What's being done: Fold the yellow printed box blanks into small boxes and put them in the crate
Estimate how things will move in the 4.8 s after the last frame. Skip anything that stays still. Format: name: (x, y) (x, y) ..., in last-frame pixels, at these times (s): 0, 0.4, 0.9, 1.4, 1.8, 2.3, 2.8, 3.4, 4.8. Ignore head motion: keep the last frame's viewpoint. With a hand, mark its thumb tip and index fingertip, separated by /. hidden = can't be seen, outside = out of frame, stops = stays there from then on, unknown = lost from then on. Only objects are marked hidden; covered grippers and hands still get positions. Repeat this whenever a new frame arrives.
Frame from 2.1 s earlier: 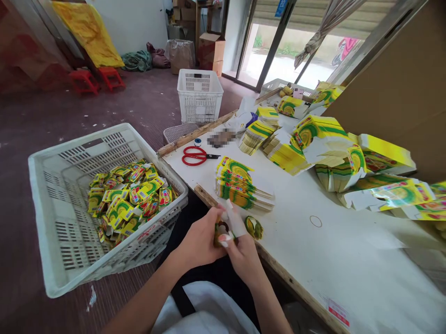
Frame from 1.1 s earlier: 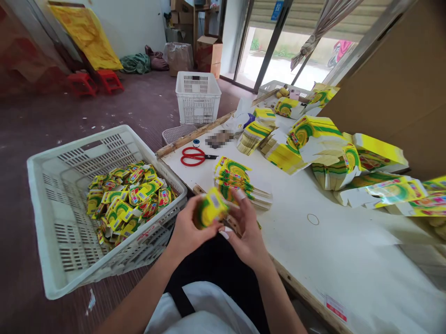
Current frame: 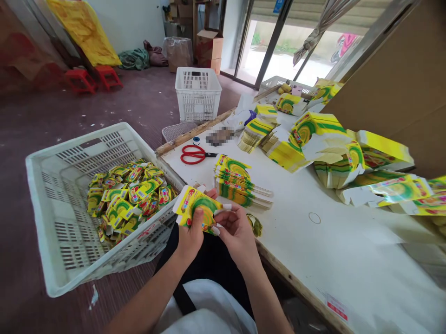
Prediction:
yellow printed box: (198, 208) (194, 212) (211, 218) (231, 213) (225, 221) (228, 231) (218, 226) (214, 212) (158, 186)
left hand: (204, 205)/(212, 197) (180, 207)/(201, 202) (210, 213)/(208, 200) (185, 199)/(192, 189) (226, 239)/(222, 210) (220, 244)/(230, 219) (218, 237)/(218, 214) (221, 224)/(212, 201) (207, 206)/(206, 204)
right hand: (213, 227)/(222, 211) (204, 241)/(215, 211) (213, 230)/(217, 211) (245, 222)/(235, 212) (238, 228)/(241, 206) (234, 224)/(225, 204) (220, 237)/(222, 207) (220, 229)/(225, 195) (225, 223)/(221, 219)

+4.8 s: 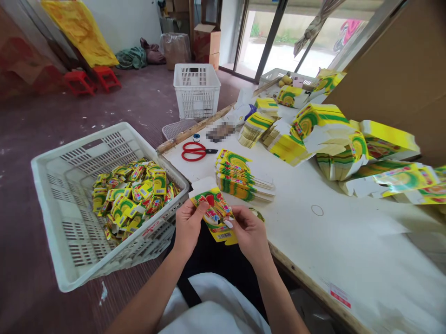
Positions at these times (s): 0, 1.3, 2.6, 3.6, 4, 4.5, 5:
yellow printed box: (215, 213) (224, 217) hidden hidden hidden hidden hidden
yellow printed box: hidden hidden (234, 162) (204, 203) (212, 210) (221, 203) (231, 225)
left hand: (209, 201)/(208, 199) (222, 224)/(224, 199) (161, 188)/(176, 190) (201, 207)/(204, 197) (214, 204)/(209, 200) (220, 221)/(197, 185) (234, 240)/(230, 208)
right hand: (227, 217)/(223, 212) (232, 220)/(220, 204) (248, 174)/(247, 159) (210, 221)/(214, 206) (216, 219)/(215, 213) (240, 212)/(226, 213) (226, 212)/(219, 198)

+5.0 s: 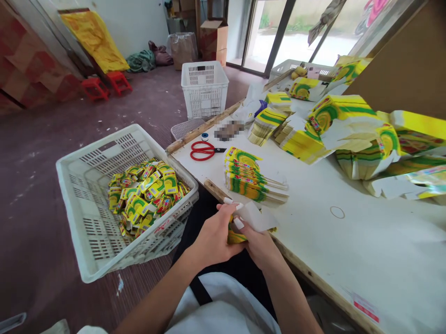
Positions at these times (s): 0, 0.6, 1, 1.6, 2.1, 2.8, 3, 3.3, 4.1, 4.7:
yellow printed box: (240, 225) (233, 215) (227, 219) (233, 223) (146, 189) hidden hidden hidden hidden hidden
yellow printed box: hidden hidden hidden hidden (242, 158) (199, 204) (201, 210) (224, 214) (238, 215) (241, 226)
left hand: (244, 242)/(239, 208) (225, 230)/(224, 205) (227, 231)/(229, 208) (233, 239)/(237, 215) (167, 190)/(178, 192) (191, 196)/(208, 192) (184, 196)/(204, 197) (216, 201)/(215, 198) (244, 234)/(232, 199) (242, 239)/(242, 214)
right hand: (235, 212)/(228, 197) (243, 223)/(237, 200) (239, 227)/(227, 204) (234, 234)/(224, 215) (260, 174)/(262, 157) (213, 231)/(216, 205) (207, 234)/(211, 210) (237, 218)/(231, 211) (248, 209)/(259, 186) (244, 216)/(233, 197)

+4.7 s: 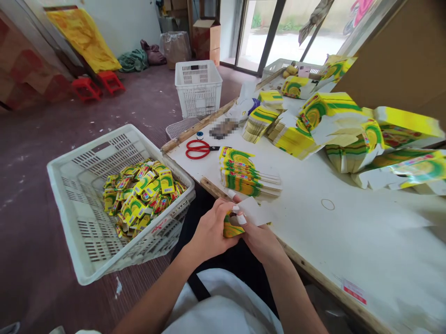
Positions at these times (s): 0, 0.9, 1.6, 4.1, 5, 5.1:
yellow printed box: (237, 221) (228, 213) (159, 180) hidden hidden hidden
yellow printed box: hidden (238, 156) (238, 156) hidden (220, 205) (219, 210)
left hand: (239, 233)/(237, 210) (228, 228)/(227, 206) (166, 189)/(178, 183) unknown
right hand: (240, 211)/(229, 193) (240, 222)/(227, 216) (247, 181)/(256, 159) unknown

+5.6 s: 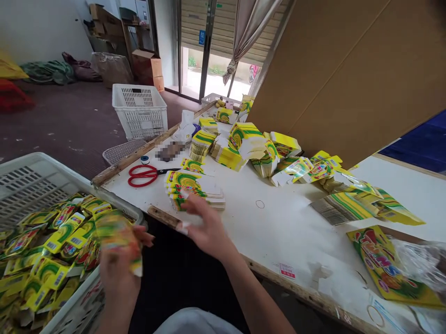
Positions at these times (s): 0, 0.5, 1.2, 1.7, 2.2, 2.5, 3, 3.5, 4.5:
yellow printed box: (187, 179) (183, 185) (152, 223) (161, 233) (167, 239) (179, 242) (180, 245) (171, 244) (60, 272)
left hand: (129, 235)/(130, 225) (134, 229)/(145, 228) (134, 235)/(150, 220) (148, 230)/(150, 230) unknown
right hand: (178, 225)/(177, 194) (198, 197)/(193, 179) (179, 233)/(178, 204) (171, 247)/(165, 234) (189, 237)/(173, 244) (184, 240)/(194, 205) (170, 257)/(168, 220) (186, 249)/(171, 226) (202, 196)/(198, 182)

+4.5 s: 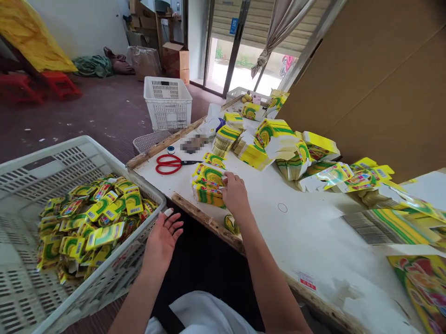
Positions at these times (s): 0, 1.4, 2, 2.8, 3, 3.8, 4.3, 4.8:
yellow printed box: (211, 173) (185, 223) (191, 223) (204, 236) (208, 244) (196, 235) (181, 215) (91, 233)
left hand: (162, 214)/(172, 212) (195, 225)/(184, 209) (177, 215)/(178, 215) (209, 252)/(204, 224) (214, 256)/(208, 224) (193, 245)/(195, 223) (183, 225)/(173, 206) (158, 216)/(168, 212)
right hand: (224, 189)/(221, 175) (194, 230)/(190, 225) (201, 231)/(196, 227) (213, 232)/(224, 201) (205, 232)/(202, 211) (207, 242)/(191, 228) (200, 224)/(207, 193) (222, 190)/(220, 175)

